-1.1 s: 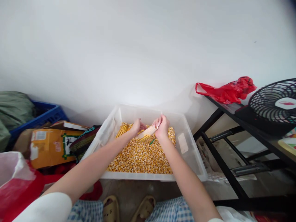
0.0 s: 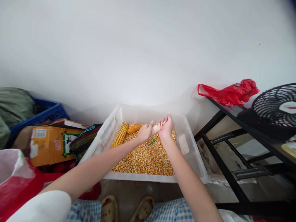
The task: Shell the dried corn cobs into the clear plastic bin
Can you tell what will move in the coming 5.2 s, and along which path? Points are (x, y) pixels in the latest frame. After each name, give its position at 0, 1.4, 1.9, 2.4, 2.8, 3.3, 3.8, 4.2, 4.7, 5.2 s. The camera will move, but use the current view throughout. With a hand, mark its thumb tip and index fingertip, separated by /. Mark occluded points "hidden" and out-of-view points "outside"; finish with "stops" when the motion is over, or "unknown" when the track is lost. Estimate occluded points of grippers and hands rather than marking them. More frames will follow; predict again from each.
pale, mostly shelled corn cob: (155, 129) (153, 130) (153, 133) (155, 128) (152, 135) (157, 129) (150, 137) (157, 128) (149, 135) (157, 130)
right hand: (170, 114)/(167, 123) (173, 114)/(171, 122) (166, 112)/(164, 122) (174, 113)/(170, 119) (166, 112)/(165, 122) (170, 114)/(166, 122) (162, 114)/(162, 124) (171, 114)/(168, 121) (165, 114)/(163, 123) (176, 114)/(174, 121)

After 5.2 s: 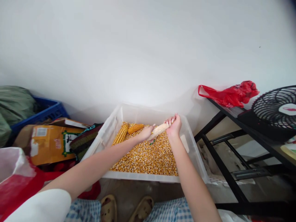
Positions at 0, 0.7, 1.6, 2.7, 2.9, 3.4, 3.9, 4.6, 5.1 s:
pale, mostly shelled corn cob: (158, 130) (159, 127) (156, 129) (141, 122) (140, 124) (140, 126) (145, 125) (140, 125) (140, 128)
left hand: (157, 125)/(157, 135) (152, 120)/(152, 129) (144, 120)/(149, 126) (135, 108)/(140, 112) unknown
right hand: (177, 114)/(175, 122) (180, 117)/(177, 123) (178, 114)/(175, 122) (142, 130)/(144, 125) (140, 131)/(141, 128) unknown

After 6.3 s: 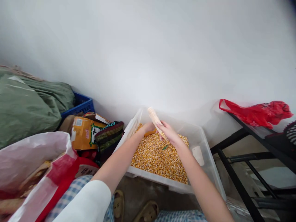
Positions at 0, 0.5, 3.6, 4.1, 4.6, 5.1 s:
long yellow corn cob: hidden hidden (140, 139) (143, 136) (146, 133) (155, 133)
left hand: (160, 121)/(160, 126) (153, 108)/(158, 111) (149, 138)/(147, 135) unknown
right hand: (159, 123)/(158, 122) (170, 121)/(161, 126) unknown

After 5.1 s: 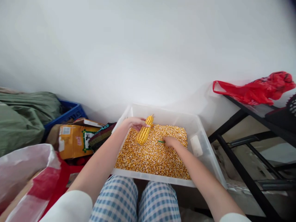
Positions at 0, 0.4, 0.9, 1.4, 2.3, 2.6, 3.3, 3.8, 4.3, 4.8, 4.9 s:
long yellow corn cob: (145, 130) (148, 135) (150, 134) (132, 140) stops
orange corn cob: (146, 128) (146, 128) (146, 128) (146, 128) (160, 120) (161, 116) (151, 114) (146, 112) stops
small green-handled screwdriver: (161, 142) (161, 142) (161, 142) (159, 143) (174, 113) (177, 120) (173, 116) (160, 123) (160, 126) stops
left hand: (148, 127)/(148, 123) (149, 134)/(153, 128) (151, 134)/(155, 128) (142, 131)/(140, 128) (154, 120)/(157, 119) (159, 112)/(164, 117) (151, 105)/(157, 109) (145, 102)/(151, 105) (145, 102)/(151, 103) (147, 103)/(152, 104) (148, 103)/(152, 104)
right hand: (167, 145)/(163, 143) (165, 127)/(162, 129) (166, 120)/(158, 126) (160, 146)/(159, 143) (175, 108)/(174, 112) (173, 110)/(170, 113) (169, 117)/(168, 118) (160, 125)/(158, 125) (159, 126)/(154, 126) (159, 127)/(157, 131) (158, 127)/(157, 131)

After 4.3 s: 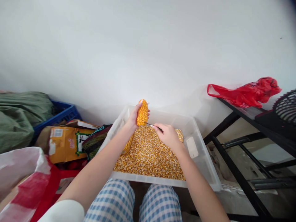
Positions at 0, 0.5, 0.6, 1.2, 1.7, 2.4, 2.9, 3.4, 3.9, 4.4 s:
left hand: (141, 104)/(148, 105) (144, 105)/(149, 106) (144, 105)/(148, 106) (145, 105)/(148, 106) (145, 105)/(146, 105) (146, 105)/(145, 103) (150, 108)/(149, 106) (155, 115)/(154, 110) (151, 111)/(150, 110) (149, 109)/(149, 108)
right hand: (155, 128)/(151, 128) (155, 128)/(154, 133) (155, 129)/(154, 133) (155, 129)/(154, 133) (155, 129)/(154, 134) (156, 128)/(155, 133) (154, 129)/(154, 135) (152, 132)/(151, 137) (153, 133)/(153, 138) (155, 128)/(153, 132)

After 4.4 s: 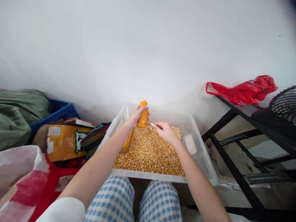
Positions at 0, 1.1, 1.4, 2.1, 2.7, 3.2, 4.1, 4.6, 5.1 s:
orange corn cob: (143, 114) (150, 119) (144, 114) (153, 122) (157, 124) (142, 115) (144, 115) (146, 118) (148, 117)
small green-handled screwdriver: (156, 125) (156, 131) (156, 127) (153, 133) (153, 127) (154, 123) (154, 125) (154, 126) (154, 128)
left hand: (148, 107)/(148, 106) (158, 117)/(156, 112) (150, 106)/(149, 107) (161, 124)/(159, 119) (162, 127)/(161, 123) (143, 103)/(147, 108) (145, 104)/(148, 108) (150, 107)/(151, 111) (155, 110)/(155, 110)
right hand: (154, 126)/(152, 130) (154, 132)/(155, 137) (154, 128)/(153, 132) (153, 136)/(154, 140) (144, 150)/(147, 152) (155, 123)/(153, 127) (153, 125)/(151, 129) (152, 127)/(150, 131) (152, 129)/(151, 134)

